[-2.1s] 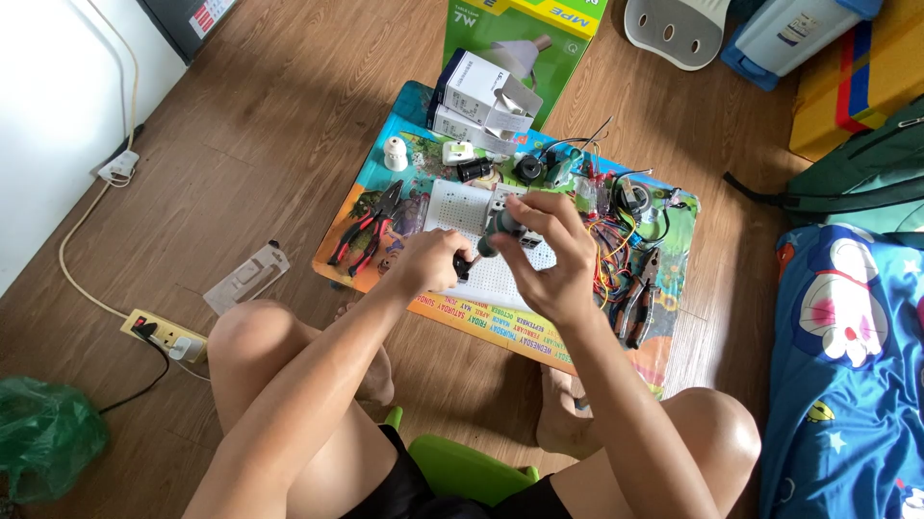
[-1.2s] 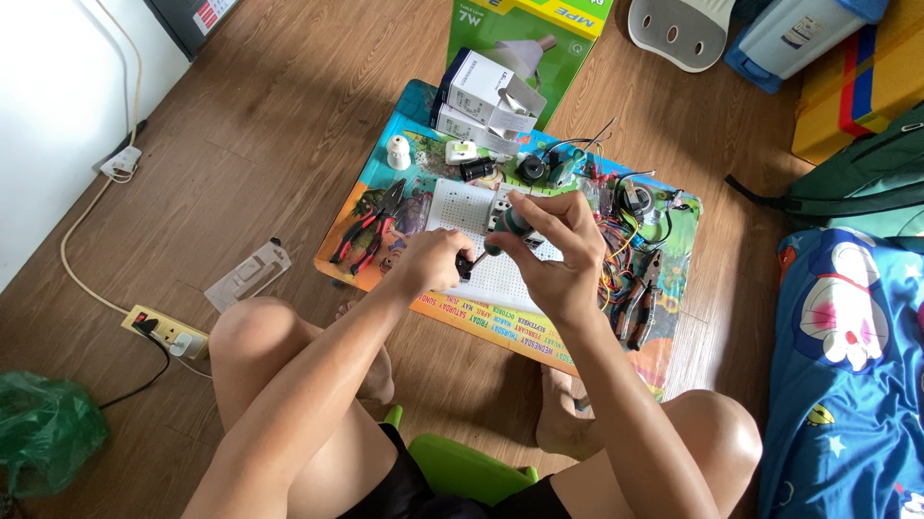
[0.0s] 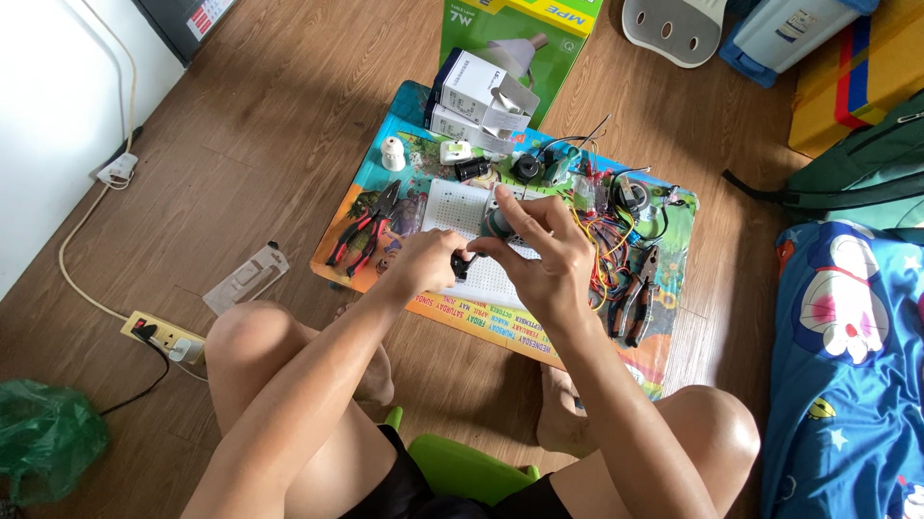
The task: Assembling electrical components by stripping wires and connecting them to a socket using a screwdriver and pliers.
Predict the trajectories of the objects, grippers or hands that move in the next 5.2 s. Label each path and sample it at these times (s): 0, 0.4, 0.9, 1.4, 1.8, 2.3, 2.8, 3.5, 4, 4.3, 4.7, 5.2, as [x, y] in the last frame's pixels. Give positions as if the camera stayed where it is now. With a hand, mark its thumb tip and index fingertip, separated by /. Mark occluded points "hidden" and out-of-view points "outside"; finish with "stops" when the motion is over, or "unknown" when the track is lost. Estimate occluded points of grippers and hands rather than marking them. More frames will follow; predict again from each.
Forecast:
right hand: [482, 238]/[502, 191] [488, 235]/[495, 199] [487, 238]/[492, 199] [495, 243]/[485, 202] [483, 244]/[491, 200] [476, 245]/[488, 203] [475, 245]/[486, 217] [491, 236]/[487, 211] [487, 234]/[495, 205] [504, 237]/[486, 211] [484, 241]/[489, 210] [481, 239]/[496, 199]

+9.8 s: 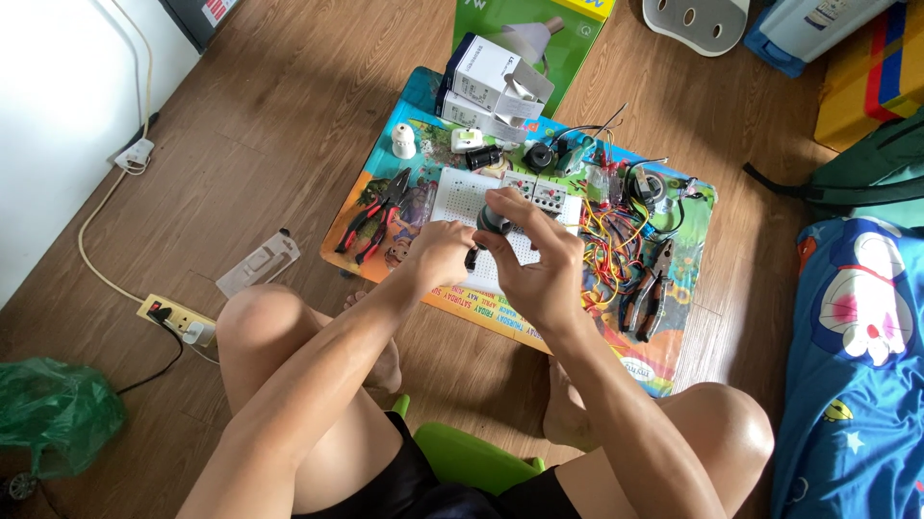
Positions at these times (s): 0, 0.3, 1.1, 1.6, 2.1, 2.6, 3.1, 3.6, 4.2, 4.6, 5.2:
left hand: [451, 261]/[467, 254] [452, 262]/[463, 252] [433, 257]/[449, 249] [436, 253]/[452, 249] [435, 252]/[455, 247] [436, 254]/[456, 248] [437, 256]/[456, 247] [450, 270]/[464, 245] [466, 272]/[463, 244] [468, 274]/[462, 243] [468, 264]/[465, 250]

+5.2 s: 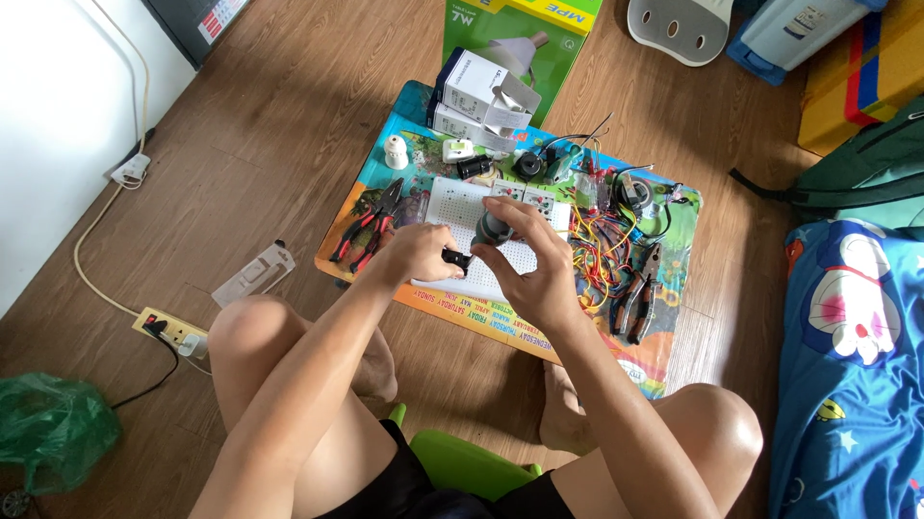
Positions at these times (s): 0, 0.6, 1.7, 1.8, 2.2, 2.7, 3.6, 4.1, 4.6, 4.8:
green and red screwdriver: [491, 232] [651, 217] [673, 239] [670, 243] [669, 246] [688, 242] [680, 235] [679, 233] [671, 231] [663, 235]
small white plug socket: [458, 148] [458, 148] [407, 128] [411, 134] [459, 126] [523, 238] [518, 232] [518, 232] [514, 229] [510, 227]
left hand: [459, 270]/[456, 257] [464, 278]/[454, 247] [387, 142]/[404, 129] [392, 143]/[405, 131] [454, 139]/[444, 121] [492, 232]/[499, 229] [494, 244]/[502, 224] [494, 245]/[503, 227] [495, 242]/[501, 222] [492, 240]/[493, 217]
right hand: [477, 246]/[487, 202] [703, 200]/[750, 164] [738, 191]/[765, 170] [737, 194]/[764, 173] [731, 203]/[757, 185] [760, 216]/[806, 198] [771, 235]/[822, 218] [768, 233]/[820, 216] [756, 229]/[818, 207] [748, 252]/[791, 188]

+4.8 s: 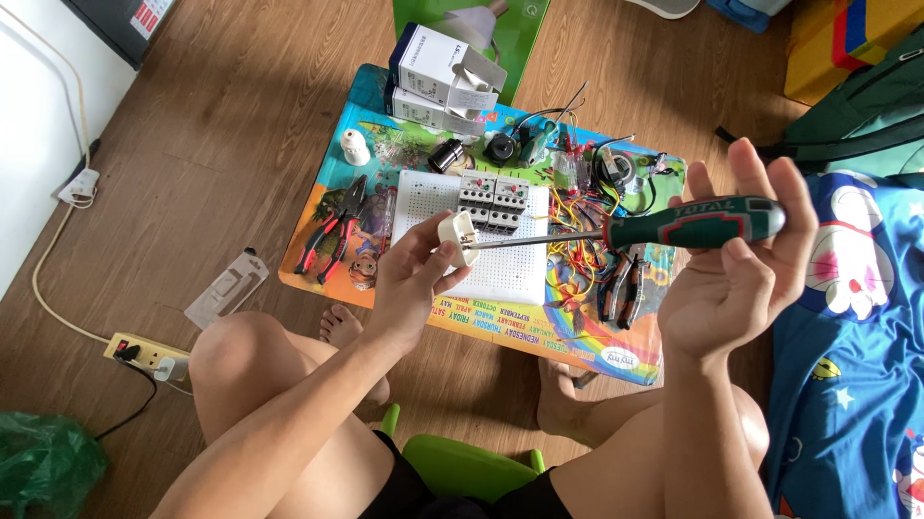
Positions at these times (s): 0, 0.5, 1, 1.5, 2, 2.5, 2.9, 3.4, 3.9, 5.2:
green and red screwdriver: [635, 231] [630, 221] [630, 219] [629, 221] [627, 219] [629, 218] [627, 222] [633, 217] [634, 217] [652, 210]
right hand: [732, 247]/[779, 169] [738, 231]/[787, 165] [745, 224]/[789, 166] [747, 220]/[797, 169] [743, 223]/[791, 167] [743, 222]/[787, 167] [737, 219]/[781, 167] [714, 213]/[788, 155] [709, 214]/[785, 156] [735, 212]/[817, 166]

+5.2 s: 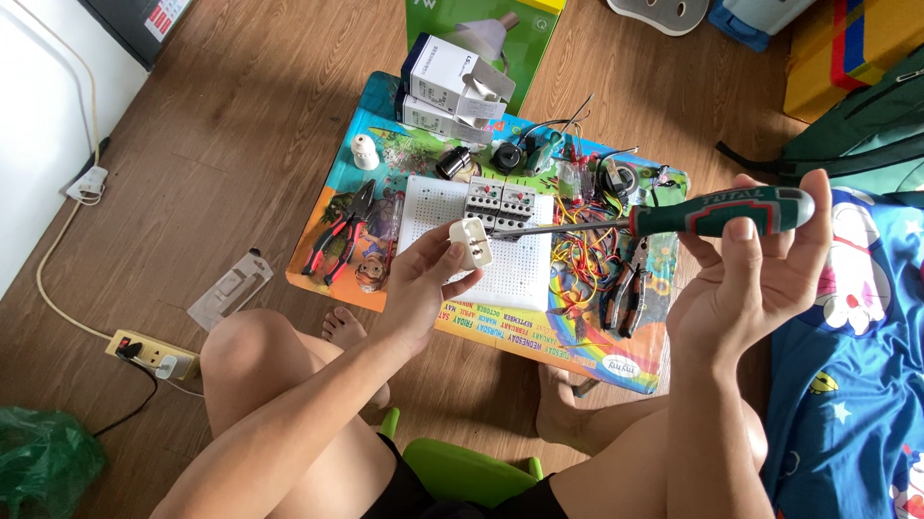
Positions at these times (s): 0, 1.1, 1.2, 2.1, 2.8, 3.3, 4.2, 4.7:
green and red screwdriver: [658, 219] [650, 223] [650, 222] [657, 221] [651, 222] [642, 227] [642, 220] [639, 215]
right hand: [739, 222]/[818, 180] [735, 218]/[801, 177] [736, 217]/[799, 177] [747, 216]/[802, 178] [737, 219]/[796, 177] [740, 224]/[787, 172] [749, 234]/[773, 174] [747, 219]/[764, 172]

